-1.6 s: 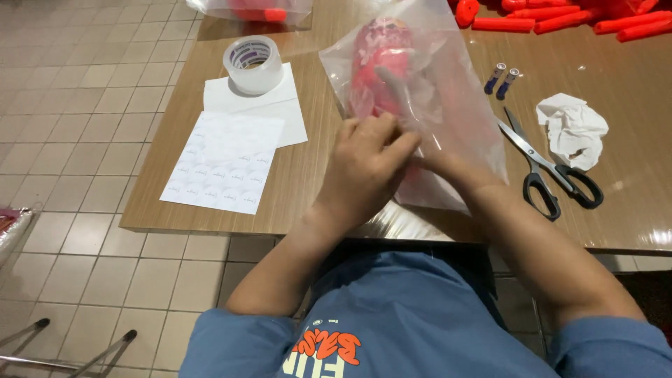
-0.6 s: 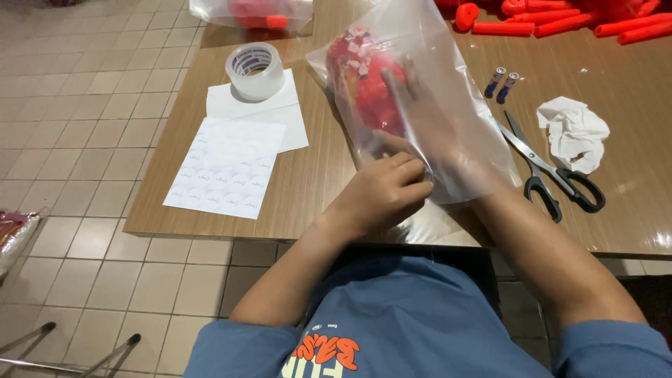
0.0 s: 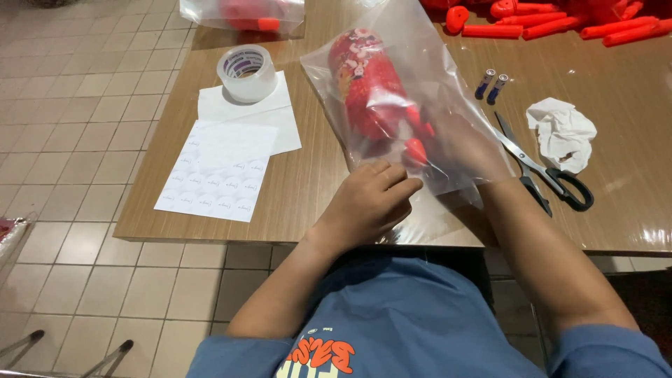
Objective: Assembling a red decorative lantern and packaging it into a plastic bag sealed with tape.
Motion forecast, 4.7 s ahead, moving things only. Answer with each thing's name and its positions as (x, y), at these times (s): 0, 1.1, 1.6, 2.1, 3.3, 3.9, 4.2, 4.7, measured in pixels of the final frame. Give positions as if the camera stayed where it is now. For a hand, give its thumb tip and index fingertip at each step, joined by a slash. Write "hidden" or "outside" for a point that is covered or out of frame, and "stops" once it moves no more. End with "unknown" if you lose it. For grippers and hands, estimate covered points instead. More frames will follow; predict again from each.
red decorative lantern: (370, 86) (374, 89) (385, 86) stops
clear plastic bag: (404, 103) (399, 117) (402, 127) (399, 127) (414, 139) stops
roll of clear tape: (247, 72) (247, 72) (247, 72) (247, 72) (247, 72) (251, 58) (287, 18) (459, 36)
left hand: (406, 191)/(415, 187) (387, 188)/(384, 199) (391, 202)/(376, 175) (356, 192)/(370, 179) (251, 80)/(236, 60) (253, 65)/(251, 56) (286, 24)/(278, 1) (420, 78)/(421, 53)
right hand: (414, 137)/(424, 121) (398, 120)/(394, 96) (470, 217)/(451, 215) (449, 209)/(475, 139) (506, 225)/(524, 166) (473, 195)/(474, 140) (458, 133)/(455, 108) (440, 84)/(434, 57)

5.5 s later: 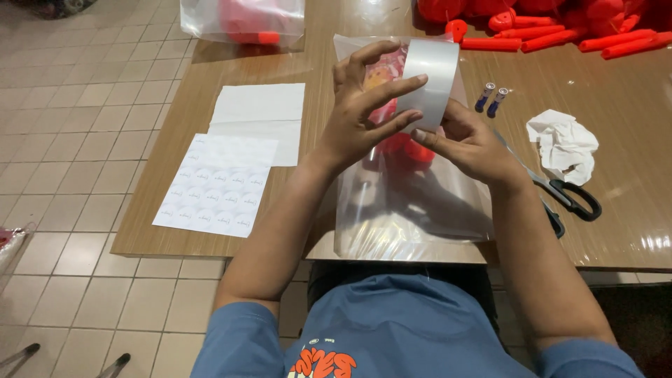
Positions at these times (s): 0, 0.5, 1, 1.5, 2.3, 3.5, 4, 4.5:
roll of clear tape: (426, 86) (426, 90) (425, 86) (422, 83) (435, 72) (431, 193) stops
left hand: (418, 114)/(420, 79) (415, 109)/(416, 75) (411, 92)/(416, 87) (411, 87)/(411, 92) (431, 108)/(430, 110) (427, 134)/(446, 141) (427, 144)/(446, 141) (427, 142)/(445, 141)
right hand: (418, 136)/(406, 102) (422, 140)/(409, 104) (423, 130)/(412, 93) (419, 121)/(410, 91) (436, 105)/(427, 90) (523, 193)/(521, 185) (543, 224)/(558, 205) (541, 229)/(552, 214)

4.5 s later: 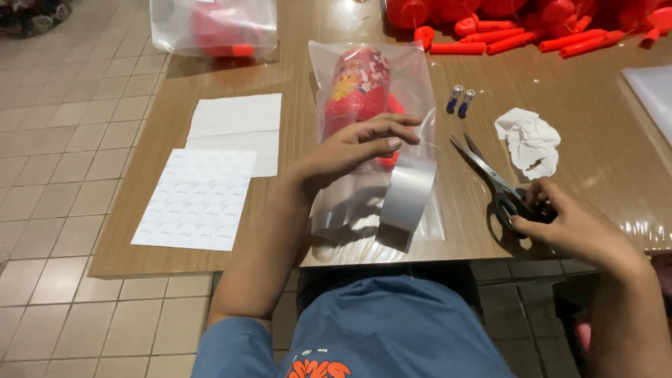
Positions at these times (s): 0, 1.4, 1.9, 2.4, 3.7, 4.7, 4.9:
black-handled scissors: (499, 186) (501, 169) (499, 168) (500, 171) (519, 146) (498, 173) (490, 172)
left hand: (398, 146)/(415, 144) (395, 146)/(414, 147) (395, 146)/(415, 146) (388, 137)/(407, 106) (385, 143)/(398, 104) (399, 131)/(397, 96) (397, 125)/(397, 95)
right hand: (514, 222)/(524, 207) (514, 208)/(543, 172) (519, 207)/(550, 168) (520, 213)/(550, 173) (528, 193)/(558, 154) (514, 213)/(540, 180) (509, 209)/(540, 174)

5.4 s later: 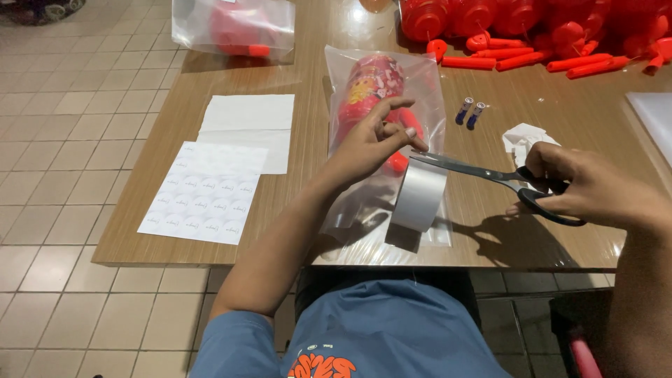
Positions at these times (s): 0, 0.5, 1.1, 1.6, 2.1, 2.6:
black-handled scissors: (504, 177) (506, 183) (548, 145) (515, 190) (496, 188) (495, 187)
left hand: (414, 131)/(415, 101) (418, 141)/(408, 82) (425, 197)/(423, 103) stops
right hand: (518, 213)/(546, 185) (518, 217)/(550, 187) (543, 201)/(587, 165) (509, 210)/(542, 211) (504, 213)/(521, 204) (505, 214)/(520, 208)

